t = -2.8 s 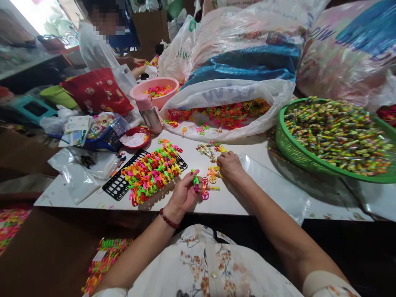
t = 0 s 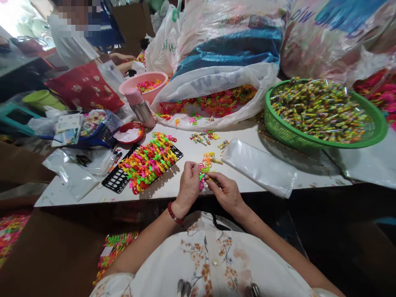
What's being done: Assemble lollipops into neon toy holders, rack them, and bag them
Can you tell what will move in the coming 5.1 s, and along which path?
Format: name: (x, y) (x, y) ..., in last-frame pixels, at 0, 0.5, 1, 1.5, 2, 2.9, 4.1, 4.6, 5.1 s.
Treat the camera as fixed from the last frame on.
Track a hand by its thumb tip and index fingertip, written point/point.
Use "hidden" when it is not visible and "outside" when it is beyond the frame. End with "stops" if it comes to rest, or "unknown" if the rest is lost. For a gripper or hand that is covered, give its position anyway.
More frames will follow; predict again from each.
green toy holder: (201, 175) (200, 178) (196, 169) (180, 149) (177, 150) (176, 151) hidden hidden hidden
pink and orange bicycle toy with lollipop: (201, 176) (201, 176) (201, 176) (201, 176) (201, 176) (201, 176) (201, 176) (193, 157) (181, 154)
left hand: (197, 165)/(198, 169) (194, 166)/(195, 169) (186, 160)/(190, 162) (169, 152)/(177, 146) (167, 151)/(173, 143) (167, 153)/(176, 140) (178, 157)/(180, 143) (174, 158)/(180, 150) (174, 158)/(176, 140)
right hand: (208, 181)/(204, 175) (204, 183)/(199, 179) (203, 169)/(197, 169) (181, 153)/(178, 154) (179, 154)/(175, 155) (178, 155)/(174, 154) (213, 164)/(212, 166) (196, 162)/(193, 161) (176, 156)/(179, 159)

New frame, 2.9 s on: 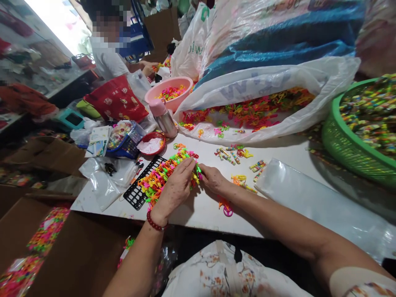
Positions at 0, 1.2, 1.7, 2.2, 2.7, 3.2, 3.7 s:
pink and orange bicycle toy with lollipop: (226, 207) (226, 207) (217, 180) (203, 175) (201, 177) hidden hidden
orange and yellow bicycle toy with lollipop: (239, 181) (239, 181) (239, 181) (239, 181) (239, 181) (235, 184) (219, 171)
left hand: (188, 176)/(200, 161) (200, 182)/(204, 166) (197, 185)/(204, 174) (196, 184)/(200, 163) (200, 183)/(205, 164) (202, 185)/(204, 165) (200, 183)/(206, 171)
right hand: (200, 175)/(195, 173) (245, 195)/(243, 197) (222, 189)/(218, 187) (198, 177)/(201, 180) (201, 181)/(199, 180) (237, 185)/(233, 183) (219, 178)/(217, 177)

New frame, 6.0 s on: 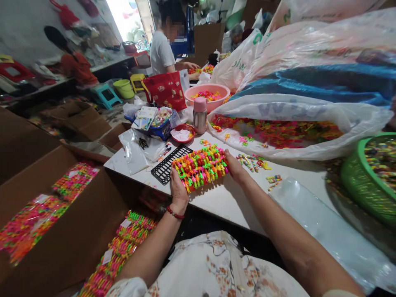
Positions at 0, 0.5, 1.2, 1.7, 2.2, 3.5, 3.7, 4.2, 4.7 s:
clear plastic bag: (325, 227) (325, 227) (316, 218) (311, 217) (331, 218) (346, 215) (319, 229) (314, 250) (299, 251)

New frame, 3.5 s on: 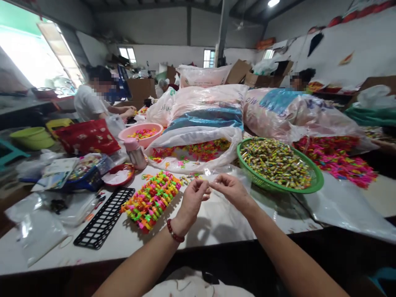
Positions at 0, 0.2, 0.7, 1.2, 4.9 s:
clear plastic bag: (226, 198) (221, 216) (218, 235) (209, 242) hidden
left hand: (209, 181)/(206, 184) (204, 194)/(201, 193) (206, 203)/(204, 206) (201, 224)/(198, 212) unknown
right hand: (210, 183)/(216, 187) (203, 194)/(206, 200) (193, 219)/(196, 228) (201, 216)/(202, 219) unknown

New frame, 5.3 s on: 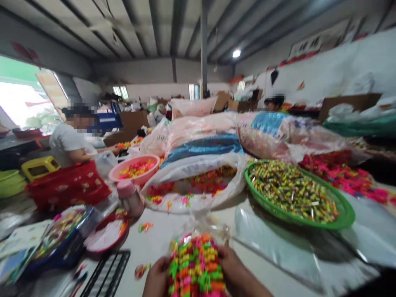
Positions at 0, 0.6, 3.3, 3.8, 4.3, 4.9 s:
black rack filled with neon toys: (196, 268) outside hidden outside (196, 291) (195, 295)
clear plastic bag: (197, 256) (199, 277) hidden (199, 286) (194, 276) (196, 278)
small white paper label: hidden hidden (113, 227) (137, 257) outside (193, 286)
left hand: (181, 252)/(177, 248) (168, 253)/(170, 244) (110, 220)/(108, 223) (131, 260)/(125, 268) outside (178, 274)/(176, 282)

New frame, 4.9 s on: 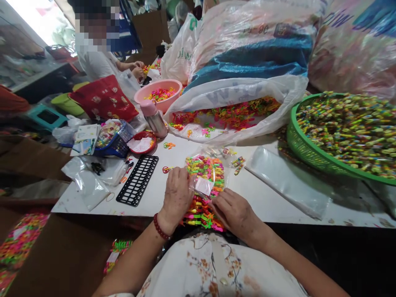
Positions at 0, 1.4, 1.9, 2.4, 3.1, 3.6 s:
black rack filled with neon toys: (205, 191) (183, 209) (182, 205) (191, 177) (194, 166) (192, 162)
clear plastic bag: (207, 183) (182, 210) (180, 209) (187, 181) (196, 172) (196, 174)
small white paper label: (204, 186) (180, 210) (182, 206) (192, 176) (192, 162) (189, 159)
left hand: (193, 177)/(191, 181) (166, 263)/(165, 271) (183, 260)/(168, 240) (186, 212)/(181, 204) (177, 195)/(181, 192) (185, 219)/(189, 223)
right hand: (213, 205)/(215, 211) (227, 255)/(225, 261) (195, 242)/(193, 238) (186, 196)/(189, 197) (193, 220)/(189, 220) (189, 194)/(186, 195)

